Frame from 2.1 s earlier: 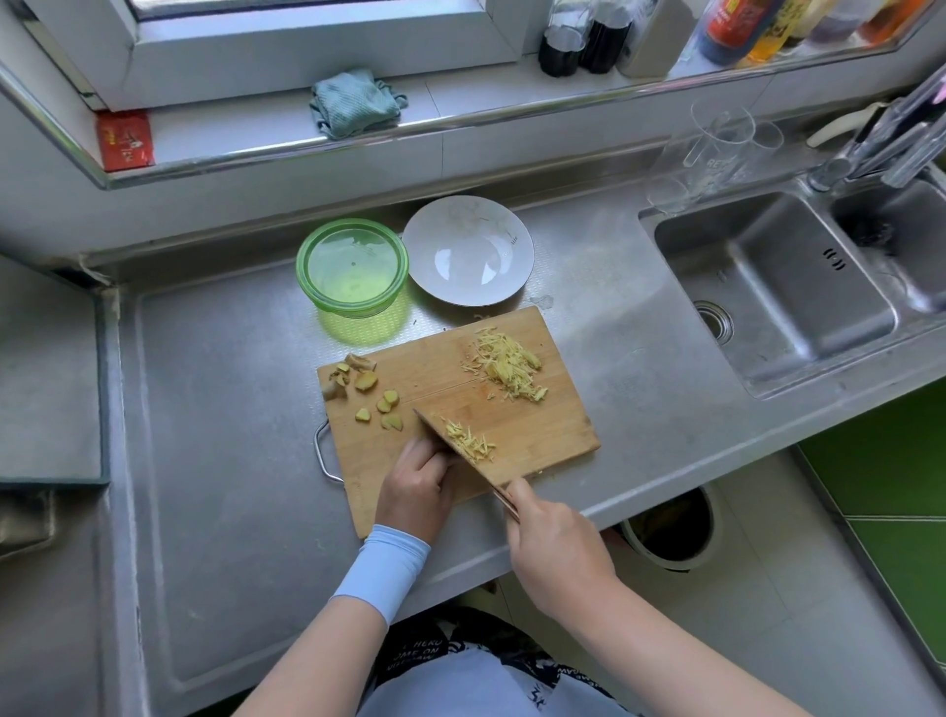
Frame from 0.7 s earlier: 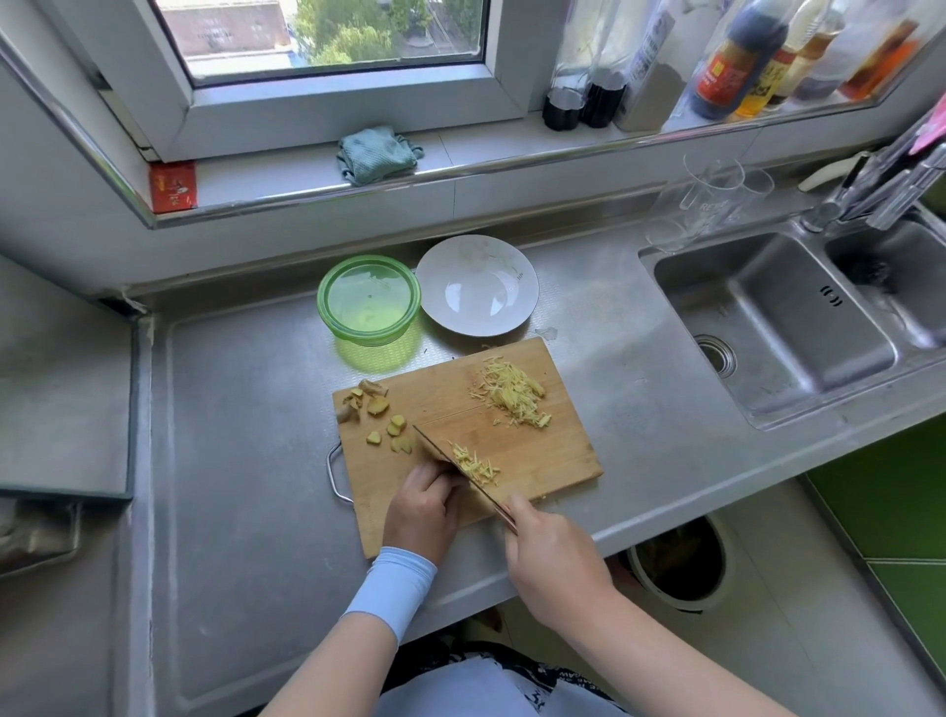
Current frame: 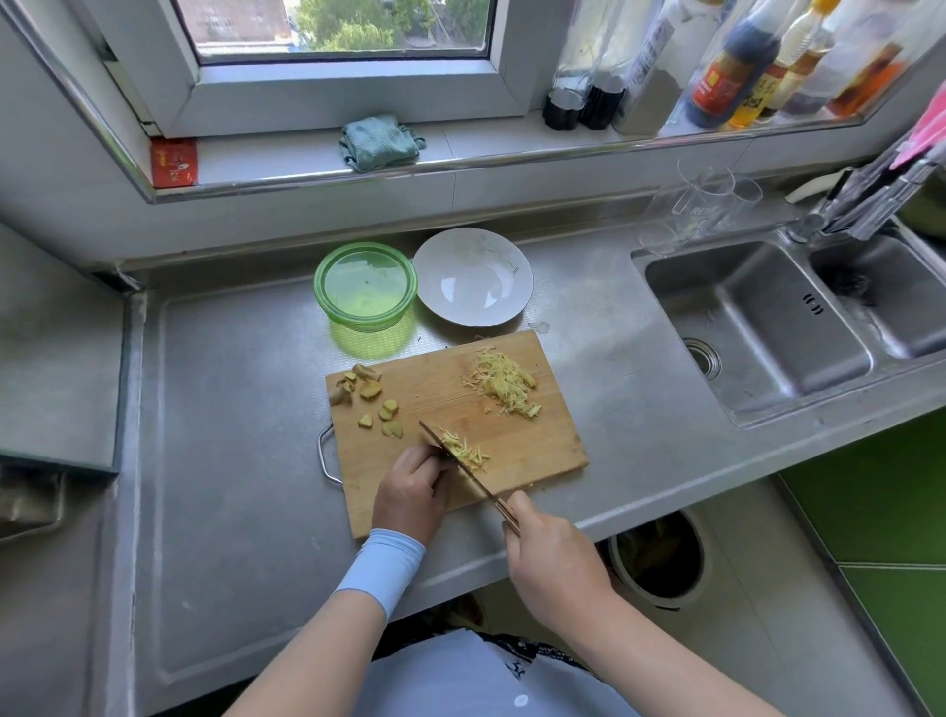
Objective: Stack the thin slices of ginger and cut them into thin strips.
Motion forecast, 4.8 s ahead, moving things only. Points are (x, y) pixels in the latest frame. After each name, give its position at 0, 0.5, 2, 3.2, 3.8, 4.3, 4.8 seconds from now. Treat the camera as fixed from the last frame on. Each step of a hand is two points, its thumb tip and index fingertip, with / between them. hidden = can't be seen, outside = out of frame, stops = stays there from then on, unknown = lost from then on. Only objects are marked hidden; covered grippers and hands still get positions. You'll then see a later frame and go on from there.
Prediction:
cleaver with dark handle: (469, 472) (463, 466) (458, 461) stops
right hand: (506, 522)/(513, 524) (505, 513)/(506, 506) (499, 510)/(503, 508) (495, 506)/(501, 509) (499, 518)/(506, 519) stops

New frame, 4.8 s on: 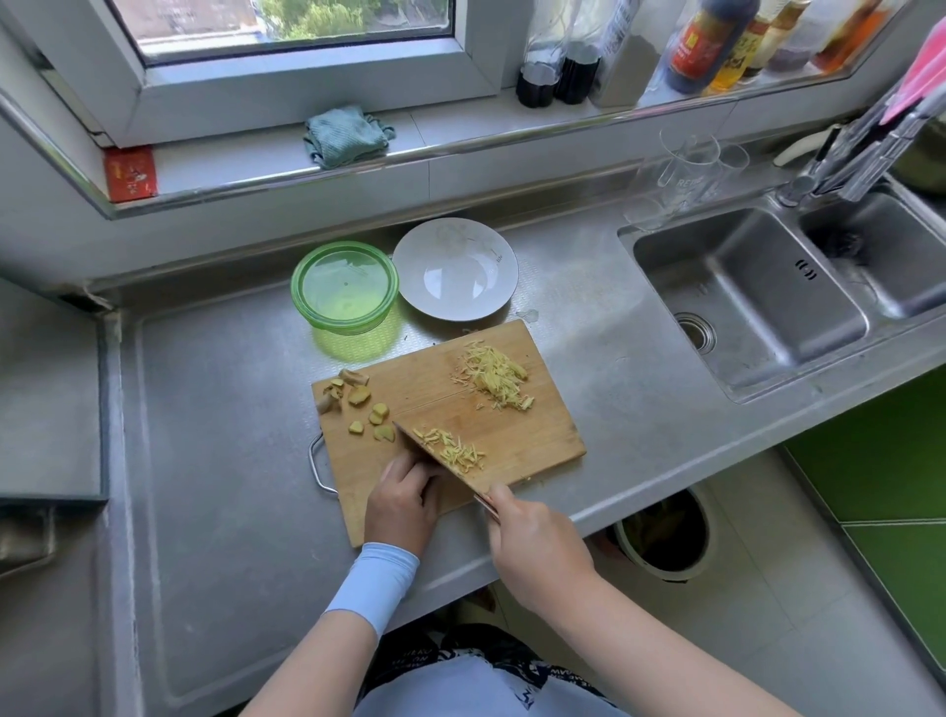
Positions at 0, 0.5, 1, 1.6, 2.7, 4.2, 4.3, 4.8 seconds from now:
right hand: (493, 516)/(499, 517) (487, 508)/(488, 504) (484, 507)/(490, 509) (482, 508)/(488, 512) (481, 508)/(484, 505) (490, 524)/(496, 523) (485, 519)/(492, 521) (481, 514)/(488, 517)

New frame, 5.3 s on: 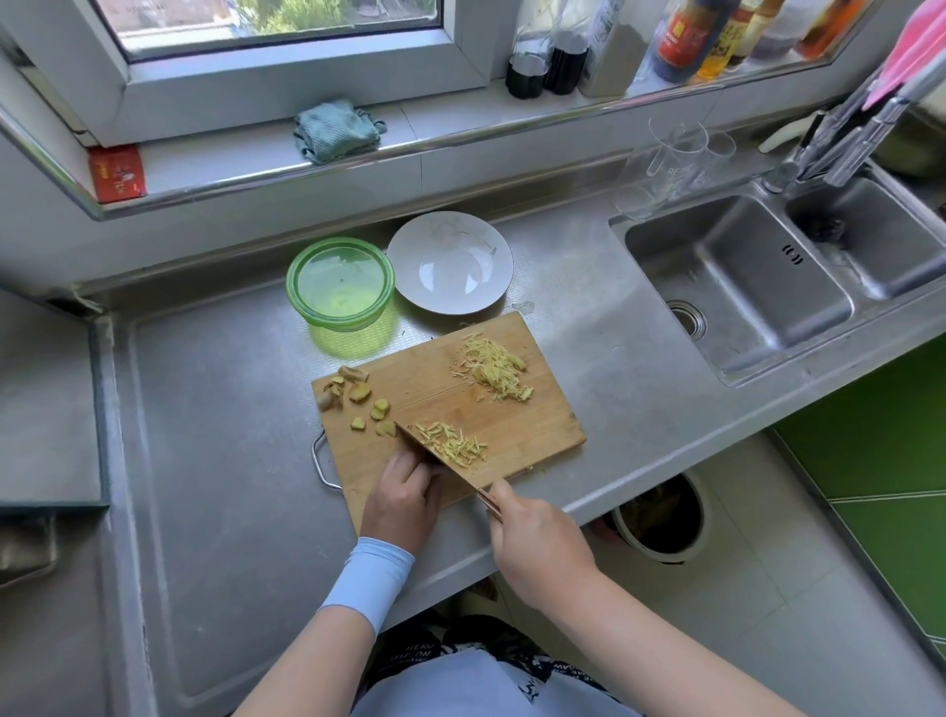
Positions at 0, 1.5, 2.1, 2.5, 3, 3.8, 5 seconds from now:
cleaver with dark handle: (448, 467) (464, 488) (452, 479) (452, 481) (451, 481) (439, 469) (437, 467)
right hand: (495, 512)/(501, 513) (510, 535)/(521, 540) (496, 523)/(504, 526) (498, 528)/(507, 535) (497, 526)/(508, 533) (483, 514)/(490, 515) (483, 510)/(489, 514)

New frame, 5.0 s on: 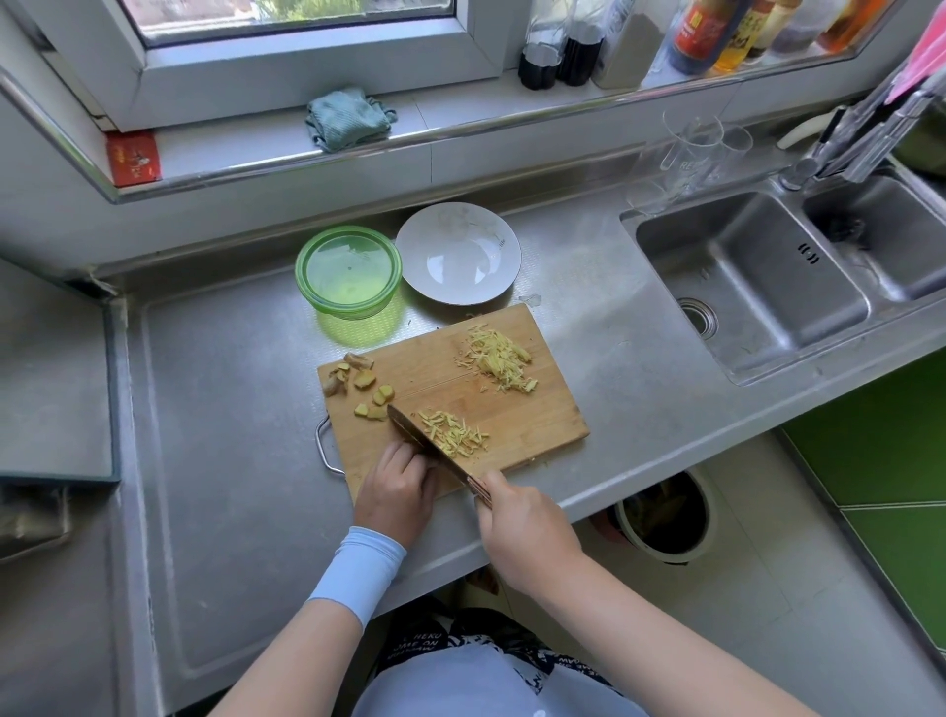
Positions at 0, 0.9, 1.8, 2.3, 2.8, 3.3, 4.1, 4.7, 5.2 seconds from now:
cleaver with dark handle: (438, 454) (470, 437) (463, 423) (485, 384) (443, 363) stops
small bunch of ginger strips: (452, 433) (452, 433) (456, 403) (499, 356) hidden hidden hidden hidden hidden
thin ginger slices: (375, 405) (375, 405) (374, 400) (381, 396) (387, 391) (380, 413) (384, 425) (406, 440) (413, 450)
left hand: (428, 463)/(425, 469) (429, 454)/(431, 453) (365, 427)/(374, 397) (388, 408)/(400, 387) (382, 416)/(383, 392) (341, 429)/(349, 402) (384, 444)/(375, 436) (399, 449)/(399, 435) (406, 459)/(405, 447)
right hand: (482, 498)/(488, 502) (506, 488)/(512, 500) (508, 452)/(526, 465) (525, 414)/(541, 429) (490, 396)/(476, 365) (497, 437)/(464, 387) (401, 416)/(396, 406) (420, 432)/(427, 419) (423, 436)/(417, 430)

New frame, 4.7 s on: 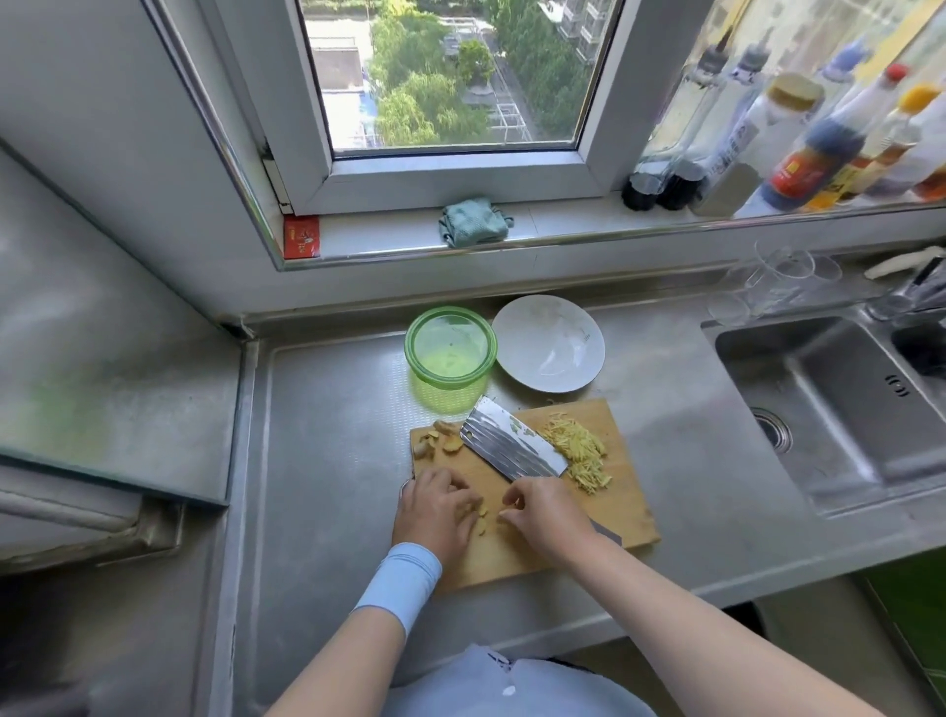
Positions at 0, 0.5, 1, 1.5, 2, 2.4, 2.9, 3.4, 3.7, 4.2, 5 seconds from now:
thin ginger slices: (485, 516) (490, 527) (490, 529) (482, 525) (455, 520) (461, 520) (459, 526) (487, 524) (486, 524) (465, 526) (472, 523)
left hand: (475, 523)/(478, 508) (480, 533)/(482, 522) (487, 528)/(486, 519) (462, 517)/(469, 498) (443, 532)/(446, 522) (458, 551)/(451, 541) (450, 528)/(457, 504) (461, 543)/(464, 534) (463, 543)/(463, 541) (459, 536)/(459, 531) (464, 538)/(465, 528)
right hand: (498, 510)/(505, 498) (501, 514)/(494, 507) (498, 515)/(490, 511) (491, 517)/(483, 509) (463, 522)/(459, 507) (467, 502)/(462, 495) (475, 546)/(466, 540) (482, 540)/(500, 532) (484, 540)/(494, 540) (476, 520)/(479, 522) (477, 511)/(471, 508)

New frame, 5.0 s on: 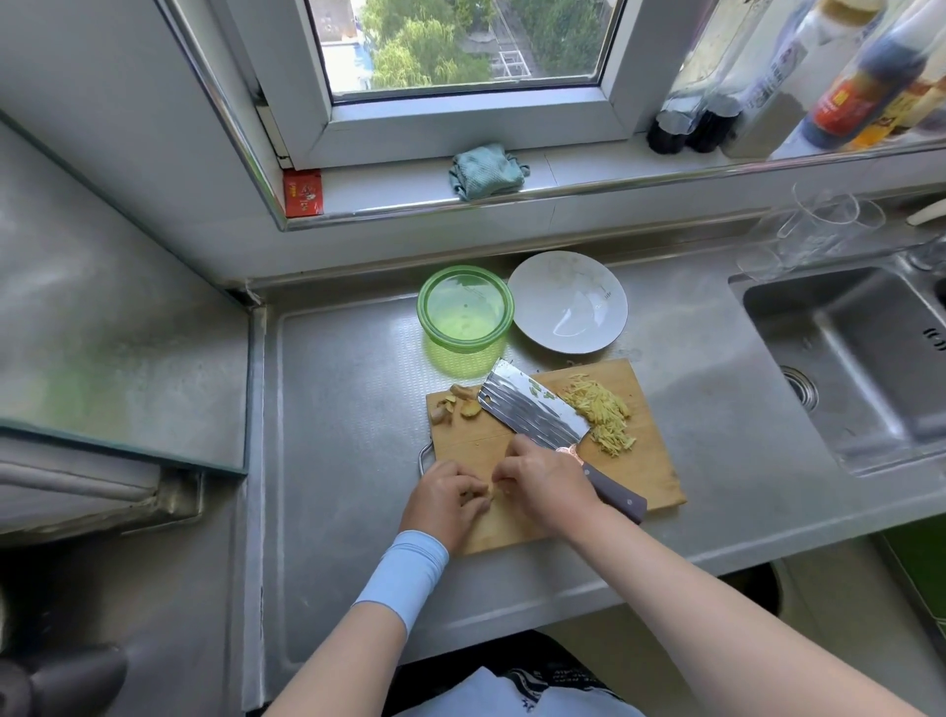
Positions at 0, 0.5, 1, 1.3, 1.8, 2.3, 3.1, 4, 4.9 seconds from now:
cleaver with dark handle: (541, 414) (541, 414) (541, 414) (541, 414) (541, 414) (541, 414) (541, 414) (541, 414) (562, 423)
thin ginger slices: (492, 488) (482, 491) (485, 496) (501, 488) (519, 482) (516, 478) (519, 483) (531, 481) (529, 487)
left hand: (485, 502)/(486, 492) (483, 504)/(486, 495) (494, 509)/(484, 496) (494, 509)/(493, 498) (507, 498)/(510, 496) (513, 496)/(515, 491) (516, 492)/(517, 487) (513, 490)/(523, 490) (510, 487)/(520, 493)
right hand: (497, 475)/(491, 472) (494, 474)/(483, 478) (489, 471)/(491, 468) (511, 491)/(502, 477) (528, 484)/(523, 476) (520, 482)/(519, 470) (527, 488)/(520, 476) (536, 483)/(533, 426) (595, 473)/(593, 449)

